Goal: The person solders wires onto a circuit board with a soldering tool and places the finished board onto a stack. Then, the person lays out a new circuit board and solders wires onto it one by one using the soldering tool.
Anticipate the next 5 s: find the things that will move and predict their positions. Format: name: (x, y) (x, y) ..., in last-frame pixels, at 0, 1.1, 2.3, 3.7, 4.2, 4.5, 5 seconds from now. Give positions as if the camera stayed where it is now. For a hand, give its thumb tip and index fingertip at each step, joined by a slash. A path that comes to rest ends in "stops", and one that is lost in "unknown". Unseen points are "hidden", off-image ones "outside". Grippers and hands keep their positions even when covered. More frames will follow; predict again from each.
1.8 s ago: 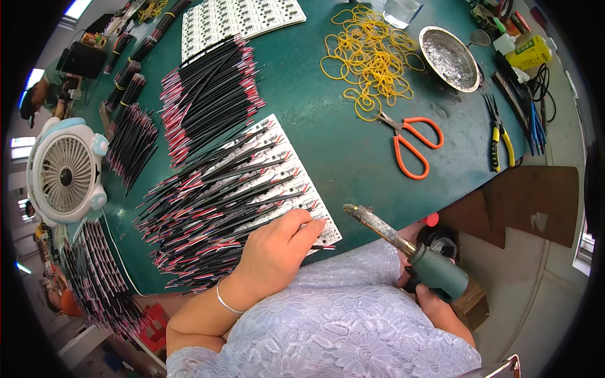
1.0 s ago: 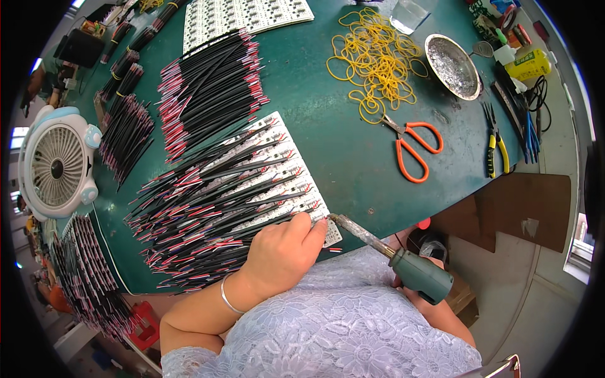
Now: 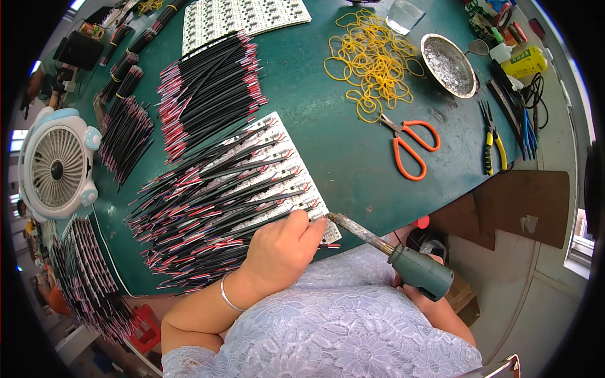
green soldering gun: (402, 259) (405, 261) (455, 222) (402, 268) (438, 254) (442, 253) (423, 266)
single black wire with red and white tips: (312, 249) (312, 249) (295, 244) (291, 240) (293, 243) (287, 254) (291, 247)
left hand: (314, 237)/(322, 223) (308, 238)/(322, 225) (314, 237)/(321, 229) (307, 235)/(321, 228) (312, 237)/(322, 231) (300, 244)/(307, 240) (318, 245)/(325, 243)
right hand: (397, 283)/(395, 273) (402, 280)/(400, 275) (440, 250)/(437, 227) (396, 284)/(394, 279) (429, 283)/(422, 250) (427, 288)/(420, 250) (416, 287)/(412, 270)

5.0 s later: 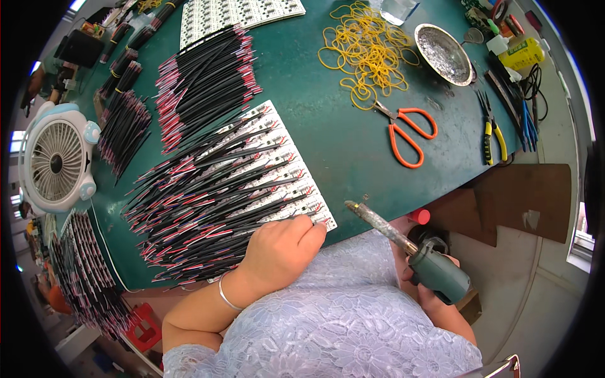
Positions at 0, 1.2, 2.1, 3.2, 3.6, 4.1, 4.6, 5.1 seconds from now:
green soldering gun: (423, 259) (411, 265) (419, 261) (408, 266) (418, 265) (410, 269) (418, 267) (407, 263)
right hand: (416, 281)/(412, 263) (402, 284)/(401, 276) (412, 283)/(409, 274) (402, 288)/(401, 280) (406, 288)/(403, 277) (406, 286)/(405, 279) (406, 289)/(404, 281) (401, 282)/(399, 277)

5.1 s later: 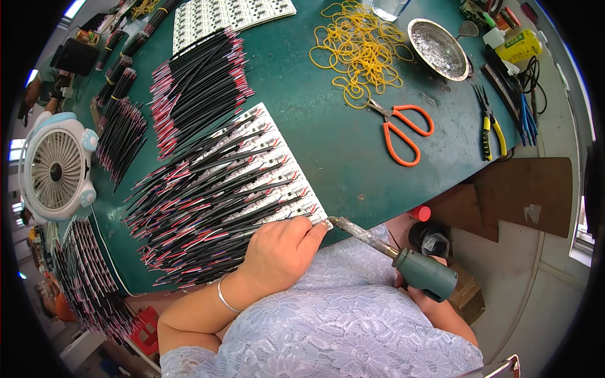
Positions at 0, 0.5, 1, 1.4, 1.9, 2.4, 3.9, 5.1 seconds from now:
green soldering gun: (406, 262) (405, 261) (449, 232) (468, 204) (455, 211) (457, 198) (410, 134) (435, 142)
white circuit board covered in wires: (238, 187) (238, 187) (238, 187) (238, 187) (238, 191) (232, 199) (84, 273) (78, 273)
right hand: (401, 281)/(399, 277) (400, 283)/(399, 277) (431, 270)/(424, 236) (457, 241)/(447, 212) (439, 249)/(423, 222) (443, 235)/(439, 204) (418, 163)/(398, 147) (437, 158)/(421, 140)

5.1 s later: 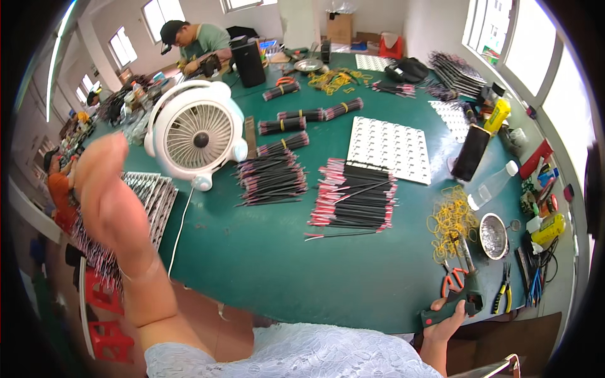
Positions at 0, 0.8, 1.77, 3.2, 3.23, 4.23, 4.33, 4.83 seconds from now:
green soldering gun: (467, 291) (468, 294) (471, 298) (452, 292) (452, 292) (450, 255) stops
white printed circuit board panel: (389, 149) (389, 149) (390, 135) (374, 270) stops
left hand: (113, 182)/(122, 150) (375, 138)/(382, 107) (373, 115)/(374, 101) (346, 223)/(367, 204) (346, 220)/(367, 201) (355, 171)/(359, 168) (351, 171)/(355, 165) (329, 152)/(326, 138)
right hand: (465, 300)/(459, 289) (457, 311)/(458, 298) (460, 315)/(461, 298) (447, 308)/(440, 292) (446, 306)/(441, 291) (440, 273)/(443, 259) (440, 271)/(442, 256) (446, 272)/(444, 258)

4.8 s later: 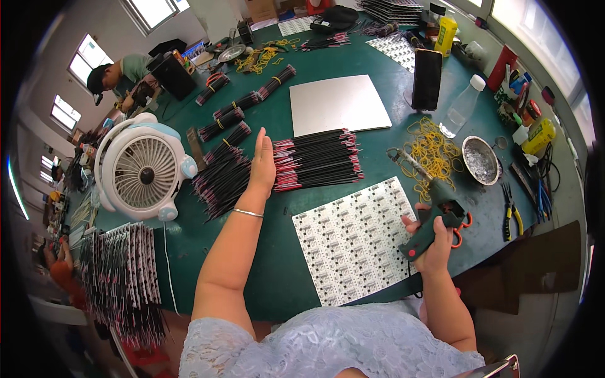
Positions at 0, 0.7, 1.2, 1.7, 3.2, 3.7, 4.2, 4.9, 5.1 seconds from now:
green soldering gun: (439, 195) (425, 185) (434, 194) (461, 199) (448, 196) (451, 197) (514, 197) (378, 247) (375, 253)
handful of black wires with blue and red tips: hidden hidden hidden hidden (219, 181) (213, 205) (256, 207) (254, 225) (254, 225)
left hand: (272, 134)/(267, 120) (335, 279)/(341, 242) (287, 208)/(280, 202) (287, 206)/(280, 206) (234, 169)/(235, 161) (220, 190)/(223, 183) (266, 212)/(264, 199) (287, 243)/(291, 232) (286, 243)/(291, 233)
right hand: (438, 217)/(433, 201) (428, 206)/(414, 197) (434, 214)/(418, 206) (463, 220)/(450, 203) (448, 218)/(434, 205) (452, 221)/(435, 209) (506, 238)/(493, 211) (372, 281)/(372, 259) (374, 277)/(371, 271)

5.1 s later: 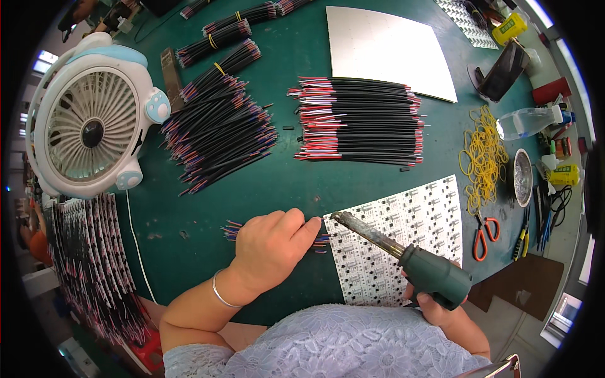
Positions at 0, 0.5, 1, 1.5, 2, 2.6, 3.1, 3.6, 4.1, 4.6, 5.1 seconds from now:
green soldering gun: (416, 263) (403, 261) (434, 248) (407, 258) (436, 255) (421, 268) (407, 270) (416, 273) (402, 276) (442, 266) (413, 282)
right hand: (411, 293)/(407, 283) (406, 290)/(402, 267) (435, 284)/(422, 255) (406, 293)/(405, 276) (426, 292)/(425, 259) (422, 295)/(413, 277) (408, 305)/(405, 276) (409, 301)/(406, 286) (408, 301)/(406, 285) (440, 300)/(427, 262) (410, 310)/(407, 294)

